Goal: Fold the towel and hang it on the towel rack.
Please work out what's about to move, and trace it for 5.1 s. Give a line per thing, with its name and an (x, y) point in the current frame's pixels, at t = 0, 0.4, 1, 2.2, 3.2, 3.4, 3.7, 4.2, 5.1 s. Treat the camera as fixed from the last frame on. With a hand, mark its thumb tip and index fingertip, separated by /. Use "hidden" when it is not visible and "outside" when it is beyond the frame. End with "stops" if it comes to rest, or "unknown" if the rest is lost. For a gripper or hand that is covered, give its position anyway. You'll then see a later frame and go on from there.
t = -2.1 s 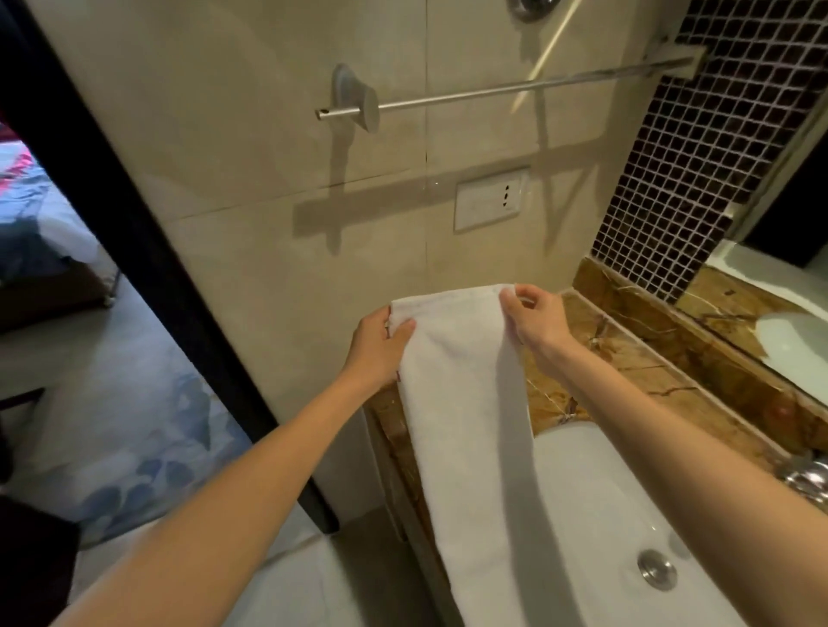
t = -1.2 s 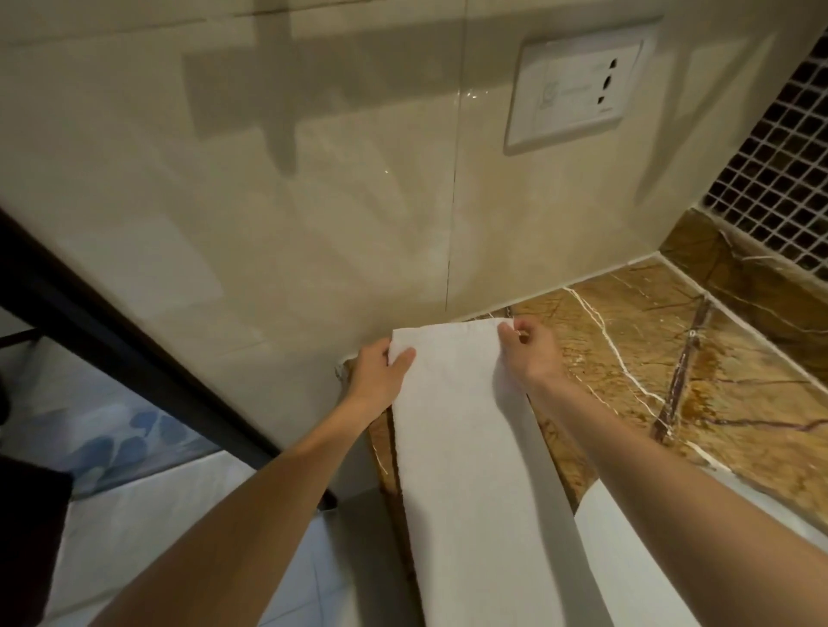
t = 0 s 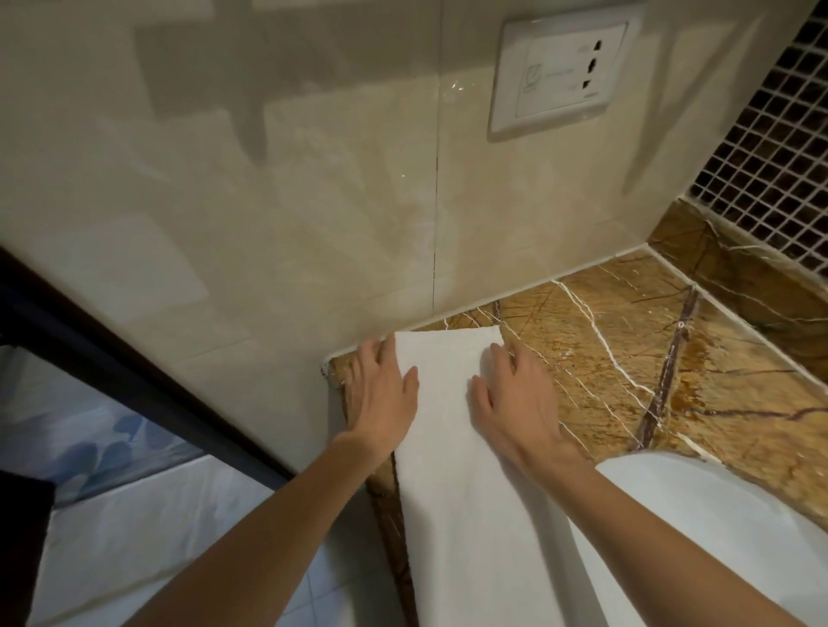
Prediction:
long white towel: (476, 504) (474, 507) (483, 529) outside outside outside outside outside outside
left hand: (411, 364)/(389, 332) (445, 403)/(432, 356) (462, 442)/(450, 389) (512, 594)/(498, 509) outside/(543, 612) outside outside outside outside
right hand: (481, 377)/(493, 363) (459, 392)/(471, 348) (466, 424)/(478, 375) (523, 552)/(530, 493) outside outside outside outside outside

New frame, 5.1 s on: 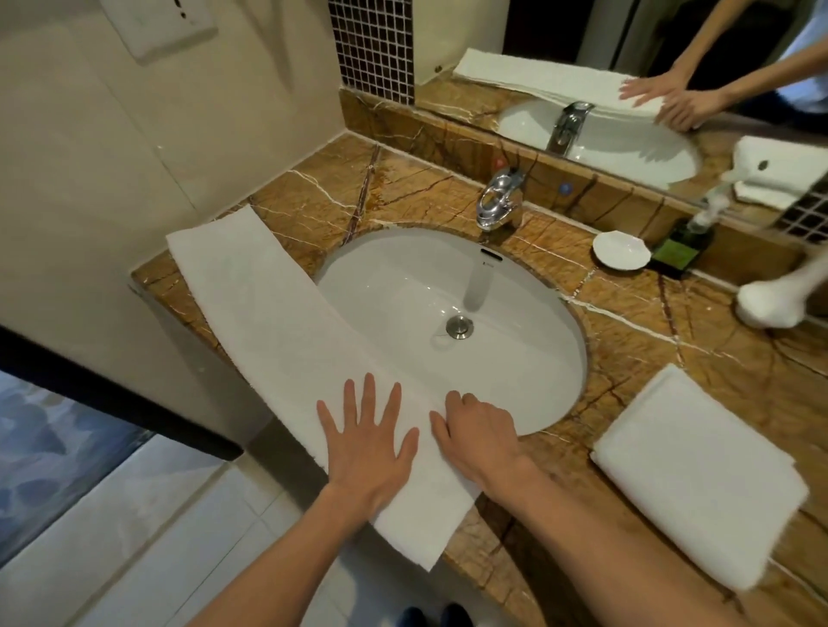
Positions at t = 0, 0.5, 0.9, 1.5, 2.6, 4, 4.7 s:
long white towel: (310, 362) (310, 364) (329, 378) stops
white hand towel: (701, 472) (701, 472) (660, 460) (650, 456) (621, 511) (615, 468) outside
left hand: (409, 426)/(389, 381) (497, 442)/(493, 394) (662, 453)/(644, 425) (633, 471)/(657, 452) (636, 516)/(590, 470) (620, 409)/(624, 394) unknown
right hand: (432, 409)/(451, 409) (505, 411)/(510, 393) (755, 477)/(797, 473) (773, 497)/(785, 472) outside outside/(808, 311) unknown

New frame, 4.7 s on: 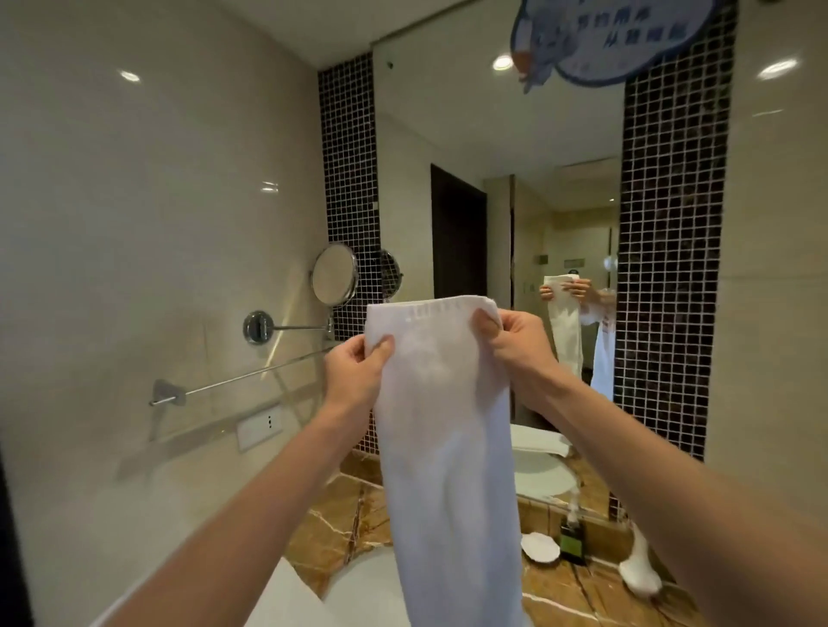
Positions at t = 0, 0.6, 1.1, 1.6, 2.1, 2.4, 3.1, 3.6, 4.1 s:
white hand towel: (448, 478) (369, 433) (349, 428) (329, 438) (350, 432) (370, 462) (414, 476) (384, 508) (333, 518)
left hand: (391, 338)/(394, 348) (304, 319)/(296, 310) (275, 316)/(256, 323) (263, 308)/(239, 313) (289, 319)/(277, 317) (289, 317)/(289, 325) (333, 295)/(334, 307) (311, 363)/(313, 374) (268, 400)/(267, 413)
right hand: (472, 307)/(465, 336) (392, 285)/(383, 318) (355, 287)/(350, 308) (340, 297)/(330, 307) (357, 293)/(356, 289) (374, 299)/(375, 301) (419, 292)/(420, 290) (380, 357)/(380, 354) (328, 391)/(330, 388)

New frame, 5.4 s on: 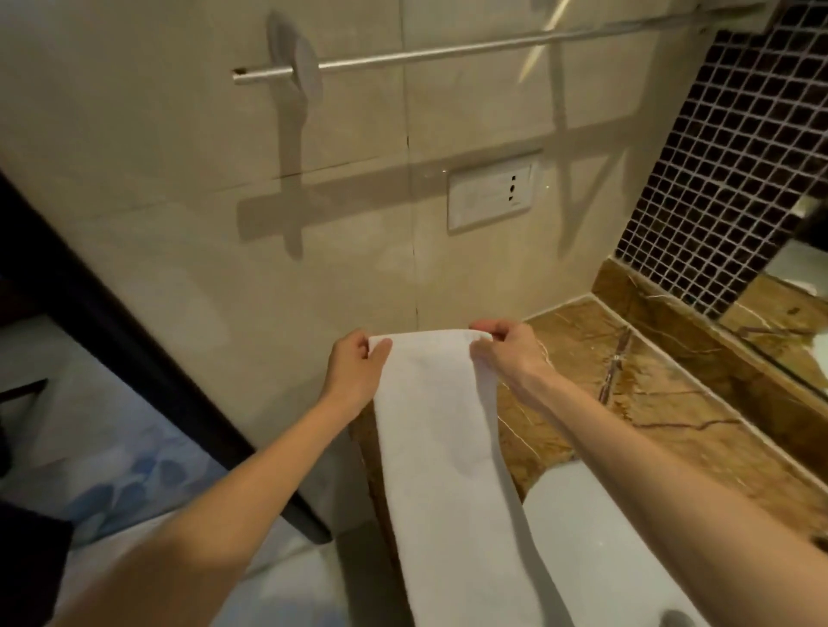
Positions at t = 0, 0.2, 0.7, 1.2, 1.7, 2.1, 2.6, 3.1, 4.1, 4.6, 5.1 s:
white hand towel: (453, 498) (451, 486) (450, 479) (455, 497) (455, 497) (455, 495) (462, 519) (477, 569) outside outside outside
left hand: (386, 340)/(381, 355) (391, 350)/(389, 361) (395, 377)/(390, 391) (395, 408)/(390, 406) (393, 398)/(391, 402) (394, 394)/(388, 399) (402, 450)/(390, 448) (407, 496)/(406, 509) (444, 593)/(438, 607) (435, 622)/outside outside
right hand: (475, 345)/(470, 325) (469, 354)/(469, 338) (464, 374)/(465, 367) (464, 391)/(468, 394) (469, 382)/(471, 387) (469, 383)/(473, 385) (475, 430)/(484, 436) (501, 491)/(511, 510) (547, 603)/outside (541, 612)/outside outside

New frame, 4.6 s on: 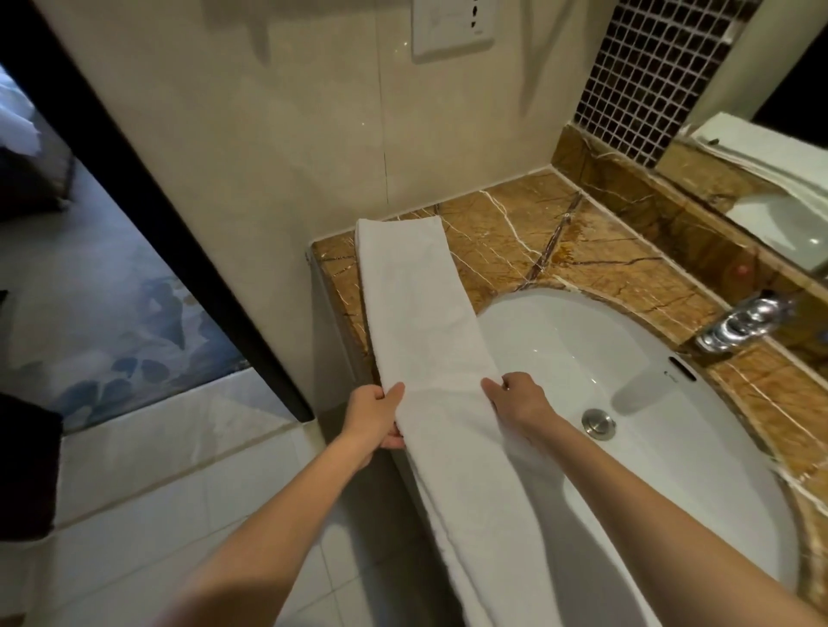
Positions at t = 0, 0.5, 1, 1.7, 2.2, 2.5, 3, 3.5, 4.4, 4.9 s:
white hand towel: (459, 433) (477, 459) (486, 468) (479, 470) (475, 458) (452, 420) (434, 366) (433, 364) (446, 349) (431, 225)
left hand: (400, 385)/(402, 404) (447, 461)/(444, 464) (469, 518)/(466, 518) (475, 569)/(465, 554) (443, 484)/(422, 482) (455, 443)/(437, 389) (439, 367)/(426, 322) (416, 355)/(396, 314) (399, 324)/(391, 314) (373, 118)/(360, 85)
right hand: (485, 378)/(498, 401) (507, 434)/(528, 458) (555, 521)/(557, 530) (566, 539)/(598, 573) (546, 498)/(559, 496) (458, 440)/(462, 394) (445, 392)/(459, 357) (456, 342)/(461, 328) (479, 303)/(486, 308) (487, 116)/(494, 106)

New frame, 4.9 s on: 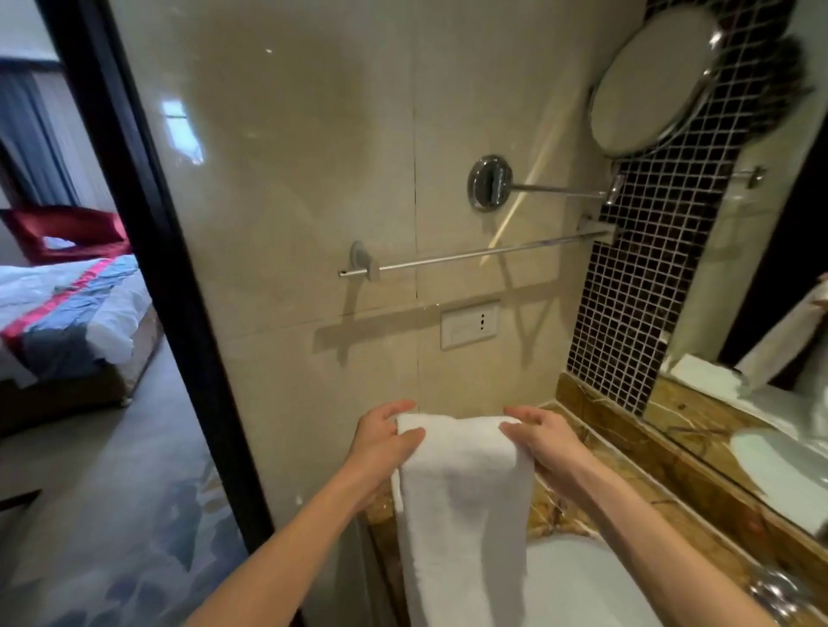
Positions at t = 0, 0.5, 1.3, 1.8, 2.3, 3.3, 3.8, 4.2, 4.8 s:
white hand towel: (463, 511) (452, 350) (471, 104) (449, 196) (423, 285) (420, 326) (425, 331) (425, 326) (430, 332)
left hand: (422, 435)/(413, 406) (393, 242)/(393, 216) outside (393, 109)/(376, 26) (377, 227)/(366, 179) (382, 258)/(383, 262) (409, 255)/(394, 261) (413, 249)/(403, 260) (403, 317)/(403, 309)
right hand: (499, 429)/(502, 413) (501, 226)/(496, 207) outside (478, 65)/(466, 38) (448, 195)/(446, 189) (443, 246)/(444, 262) (427, 251)/(435, 258) (427, 248)/(431, 253) (422, 256)/(425, 261)

